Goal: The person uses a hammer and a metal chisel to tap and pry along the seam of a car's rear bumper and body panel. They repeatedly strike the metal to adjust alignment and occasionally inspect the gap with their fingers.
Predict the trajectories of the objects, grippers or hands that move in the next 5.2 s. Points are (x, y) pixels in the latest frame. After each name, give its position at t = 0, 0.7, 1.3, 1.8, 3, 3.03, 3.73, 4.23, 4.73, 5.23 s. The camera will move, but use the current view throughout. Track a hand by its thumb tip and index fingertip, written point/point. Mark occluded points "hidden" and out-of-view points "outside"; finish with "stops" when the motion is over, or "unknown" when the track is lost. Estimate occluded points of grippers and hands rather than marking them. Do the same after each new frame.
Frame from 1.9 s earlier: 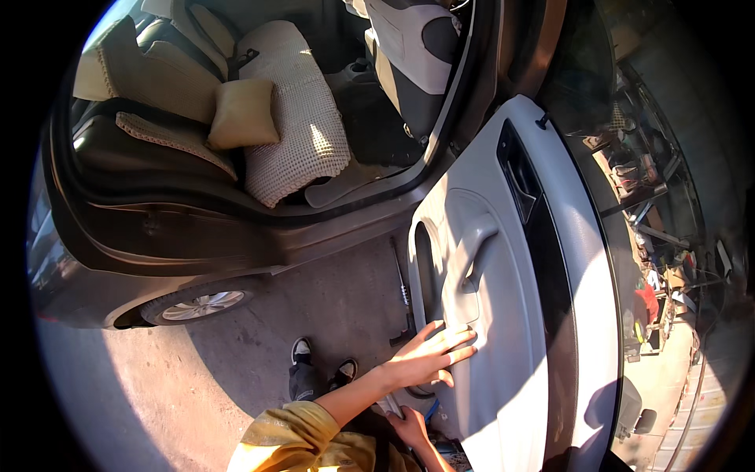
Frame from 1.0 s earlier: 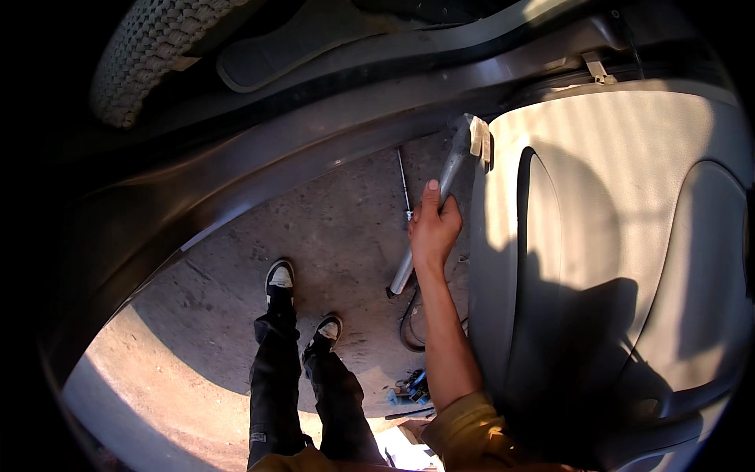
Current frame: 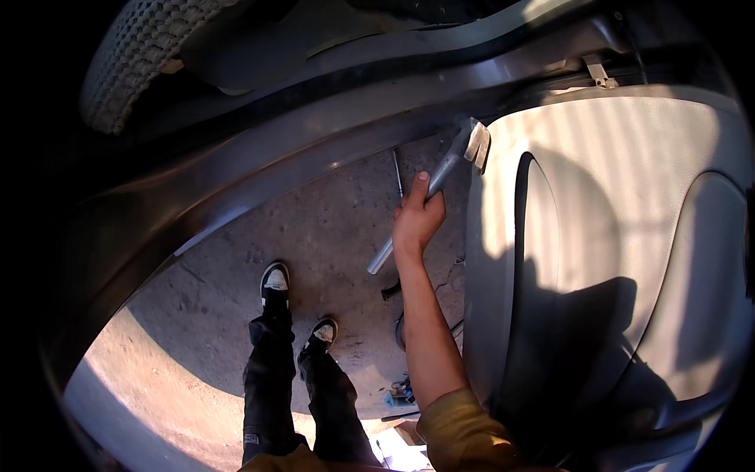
steel claw hammer: (432, 186) (410, 205) (384, 388) (412, 446) outside outside (485, 404) (537, 386) (526, 267) (519, 208)
brown rear car door: (631, 289) (595, 265) (637, 296) hidden hidden hidden hidden hidden (332, 418) (482, 147)
right hand: (415, 172)/(405, 194) (410, 177)/(404, 205) (376, 377)/(380, 392) (403, 450)/(414, 449) outside outside (487, 398)/(475, 405) (540, 375)/(530, 387) (530, 268)/(514, 281) (522, 204)/(508, 223)

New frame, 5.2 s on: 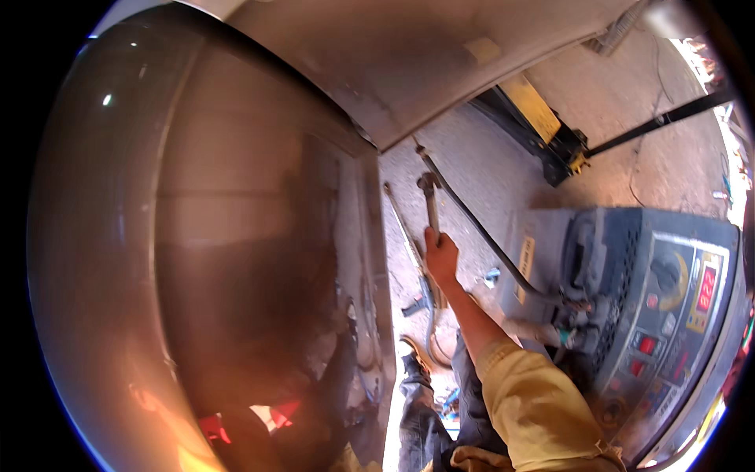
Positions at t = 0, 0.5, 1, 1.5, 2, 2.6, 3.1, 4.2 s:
steel claw hammer: (434, 230) (435, 237) (460, 300) (463, 350) (431, 362) (442, 355) (425, 321) (367, 345)
brown rear car door: (195, 254) (182, 280) (161, 300) (184, 206) (165, 184) stops
left hand: (316, 307)/(332, 308) (254, 378)/(268, 372) (244, 427)/(253, 417) (197, 407)/(204, 399) (239, 387)/(246, 384) (290, 372)/(293, 367) (304, 352)/(305, 347) (164, 69)/(173, 26)
right hand: (426, 226)/(430, 246) (427, 236)/(434, 253) (453, 293)/(456, 306) (457, 340)/(462, 352) (425, 355)/(429, 369) (436, 348)/(435, 357) (418, 316)/(416, 330) (360, 346)/(354, 356)

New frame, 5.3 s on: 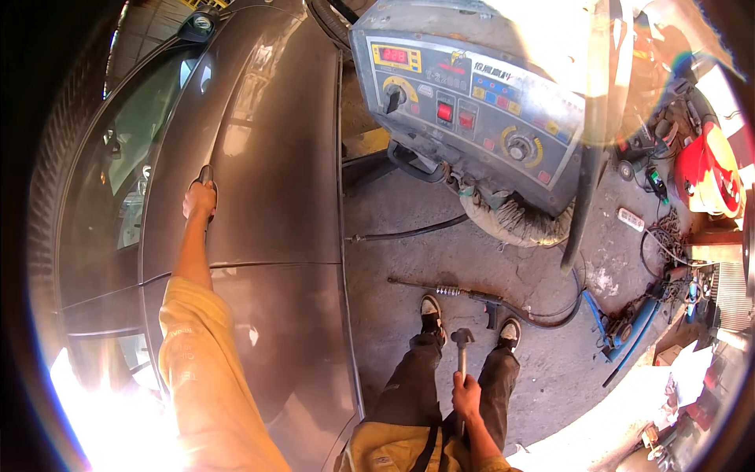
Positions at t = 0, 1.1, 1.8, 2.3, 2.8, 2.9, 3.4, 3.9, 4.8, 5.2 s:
steel claw hammer: (462, 373) (318, 246) (343, 227) (374, 262) (388, 265) (383, 268) (371, 264) (367, 259) (365, 269) (368, 267)
brown front car door: (230, 147) (225, 159) (241, 191) (295, 176) (340, 167) (348, 165) (312, 154) (330, 131) (323, 153) (324, 157)
left hand: (209, 184)/(205, 197) (302, 109)/(275, 113) (223, 224)/(181, 215) unknown
right hand: (456, 374)/(457, 385) (310, 253)/(318, 244) (346, 237)/(352, 225) (374, 270)/(382, 266) (383, 270)/(393, 267) (377, 275)/(386, 272) (373, 272)/(379, 271) (369, 271)/(370, 264) stops

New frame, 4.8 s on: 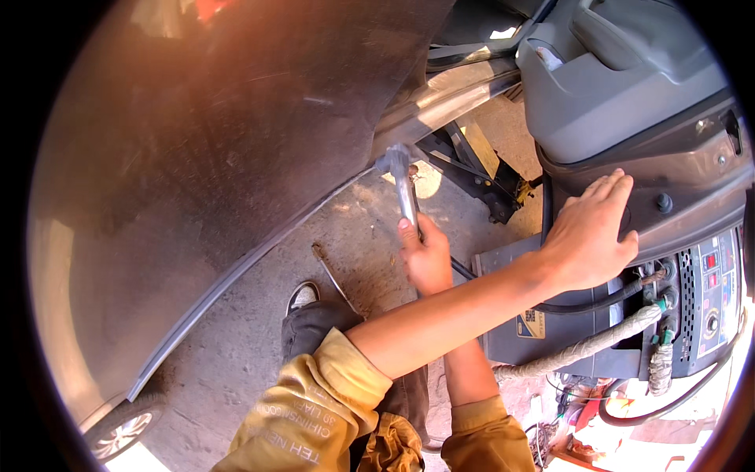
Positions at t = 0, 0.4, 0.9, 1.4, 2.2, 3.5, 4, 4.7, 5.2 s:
steel claw hammer: (409, 215) (412, 217) (426, 193) (445, 188) (445, 176) (439, 205) (418, 211) (443, 181) (408, 218)
brown front car door: (637, 124) (639, 126) (630, 129) (636, 165) (632, 190) (642, 189) (641, 191) (633, 212) (635, 201)
left hand: (634, 236)/(620, 175) (636, 233)/(620, 173) (628, 236)/(613, 178) (624, 241)/(607, 180) (615, 258)/(601, 197) (615, 292)/(614, 227) (607, 289)/(606, 224) (598, 298)/(603, 235) (601, 307)/(607, 246)
right hand: (409, 220)/(412, 219) (411, 218)/(414, 215) (420, 201)/(419, 207) (426, 197)/(422, 209) (433, 181)/(427, 198) (425, 199)/(422, 215) (420, 203)/(419, 221) (434, 187)/(429, 208) (408, 214)/(410, 235)

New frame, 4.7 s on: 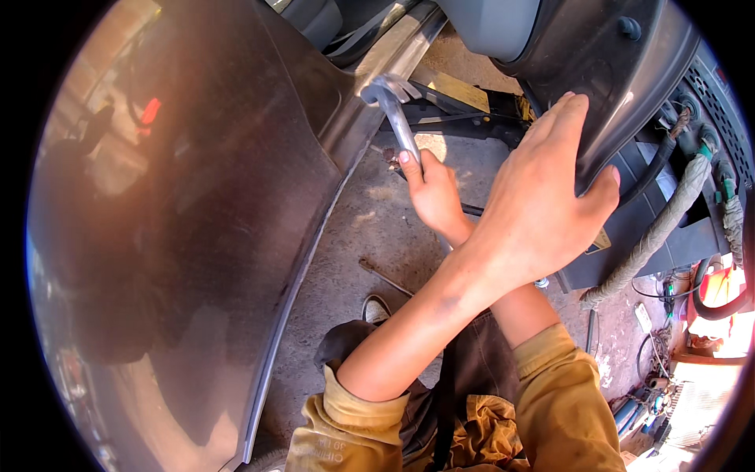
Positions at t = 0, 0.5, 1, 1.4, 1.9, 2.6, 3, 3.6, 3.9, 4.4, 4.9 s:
steel claw hammer: (409, 150) (397, 201) (388, 206) (384, 213) (375, 218) (450, 165) (381, 213) (382, 224) (384, 217) (402, 172) (402, 167)
brown front car door: (578, 53) (574, 42) (565, 31) (553, 31) (539, 18) (536, 11) (518, 7) (526, 12) (529, 6) (525, 11) (554, 31)
left hand: (605, 179)/(568, 102) (616, 188)/(581, 112) (620, 182)/(584, 100) (602, 176)/(566, 98) (616, 210)/(587, 121) (630, 245)/(605, 138) (640, 256)/(620, 145) (638, 264)/(624, 160) (640, 259)/(627, 154) (625, 266)/(614, 166) (629, 275)/(624, 169)
right hand: (402, 160)/(415, 180) (392, 198)/(409, 215) (385, 211)/(402, 222) (380, 218)/(397, 235) (371, 225)/(388, 235) (393, 182)/(399, 192) (371, 219)/(388, 232) (379, 221)/(396, 231) (372, 223)/(388, 241) (385, 183)/(396, 204) (386, 186)/(399, 198)

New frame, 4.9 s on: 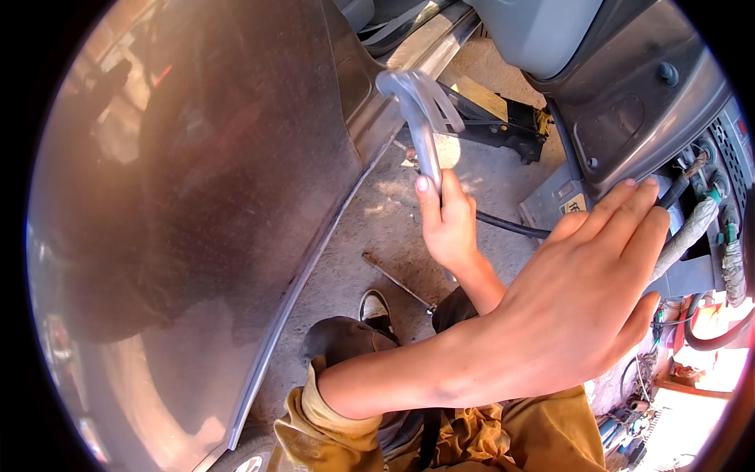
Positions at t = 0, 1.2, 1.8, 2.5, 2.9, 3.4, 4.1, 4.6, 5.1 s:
steel claw hammer: (429, 169) (480, 303) (492, 323) (485, 345) (484, 351) (478, 307) (381, 223) (375, 221) (383, 244)
brown front car door: (608, 71) (592, 67) (502, 5) outside stops
left hand: (641, 303)/(651, 211) (668, 170)/(685, 160) (561, 101)/(574, 92) (336, 159)/(347, 118) (353, 190)/(367, 159) (327, 269)/(336, 244) (279, 364)/(275, 338) (273, 362)/(273, 336) (290, 349)/(283, 328)
right hand: (413, 186)/(422, 199) (481, 295)/(470, 314) (502, 308)/(488, 322) (492, 331)/(483, 338) (490, 338)/(481, 347) (485, 297)/(467, 310) (379, 216)/(361, 233) (374, 217)/(365, 234) (377, 232)/(372, 254)

